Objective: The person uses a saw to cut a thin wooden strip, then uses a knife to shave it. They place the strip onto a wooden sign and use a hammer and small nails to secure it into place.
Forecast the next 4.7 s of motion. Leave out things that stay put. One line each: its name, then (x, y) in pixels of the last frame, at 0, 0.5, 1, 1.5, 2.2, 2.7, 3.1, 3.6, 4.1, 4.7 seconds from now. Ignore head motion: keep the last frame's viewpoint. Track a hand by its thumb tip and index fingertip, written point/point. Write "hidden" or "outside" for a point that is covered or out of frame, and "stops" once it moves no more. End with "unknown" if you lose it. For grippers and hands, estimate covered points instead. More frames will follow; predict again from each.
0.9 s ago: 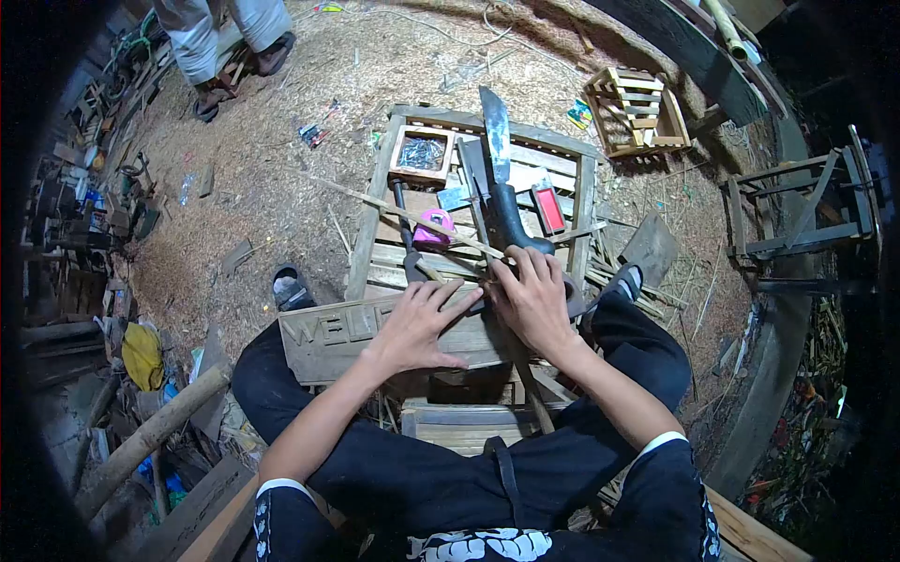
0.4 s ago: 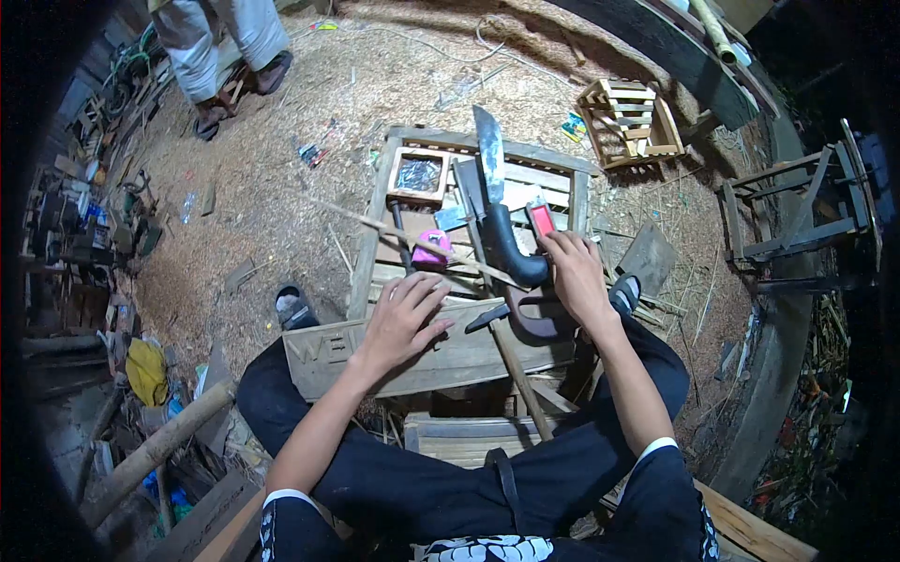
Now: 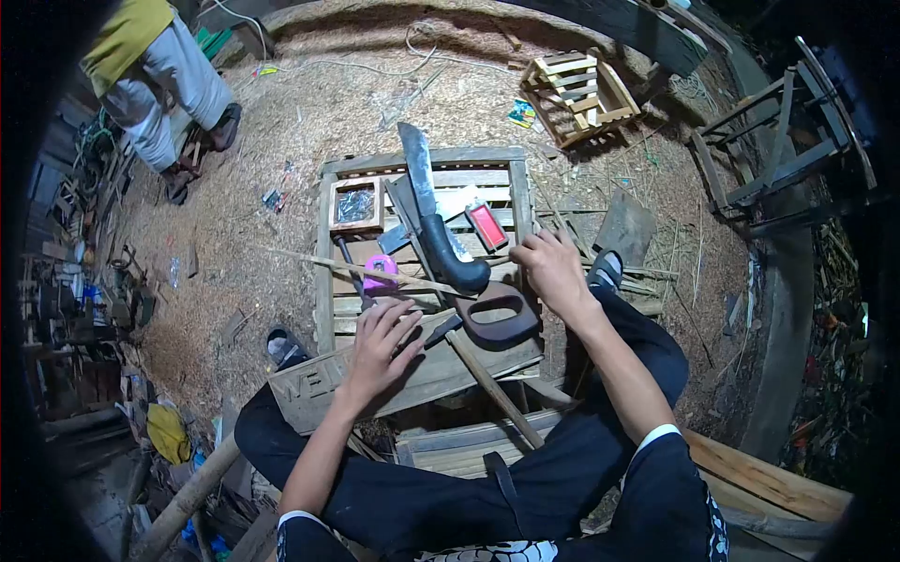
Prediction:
short flat bamboo strip: hidden (460, 273) (417, 352) (412, 330) (413, 344) (410, 345) (399, 340) (404, 344) (397, 328) (381, 308)
left hand: (416, 341)/(416, 309) (434, 347)/(432, 315) (404, 349)/(410, 333) (373, 342)/(372, 322) (389, 346)/(384, 337) (377, 344)/(371, 329) (385, 337)/(360, 304) (386, 335)/(369, 308) (377, 329)/(373, 313) (361, 313)/(360, 301)
right hand: (526, 263)/(516, 254) (519, 303)/(511, 285) (448, 366)/(433, 329) (473, 323)/(453, 295) (448, 345)/(450, 334) (463, 352)/(466, 342) (448, 356)/(450, 347) (439, 356)/(439, 343) (437, 338)/(428, 324) (396, 273)/(418, 262)

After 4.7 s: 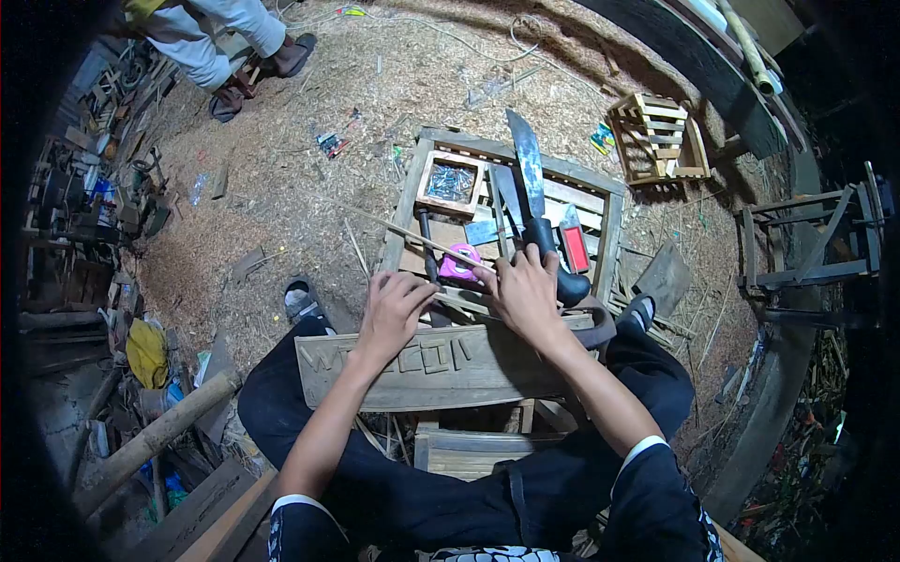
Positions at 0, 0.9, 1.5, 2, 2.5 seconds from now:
thin medium-length bamboo strip: (499, 232) (529, 250) (539, 290) (514, 313) (535, 331)
left hand: (430, 300)/(434, 287) (433, 301)/(440, 285) (489, 372)/(495, 344) (428, 350)/(428, 337) (464, 352)/(459, 332)
right hand: (482, 269)/(503, 264) (531, 284)/(523, 264) (512, 328)/(517, 304) (539, 359)/(561, 319) (567, 356)/(571, 341)

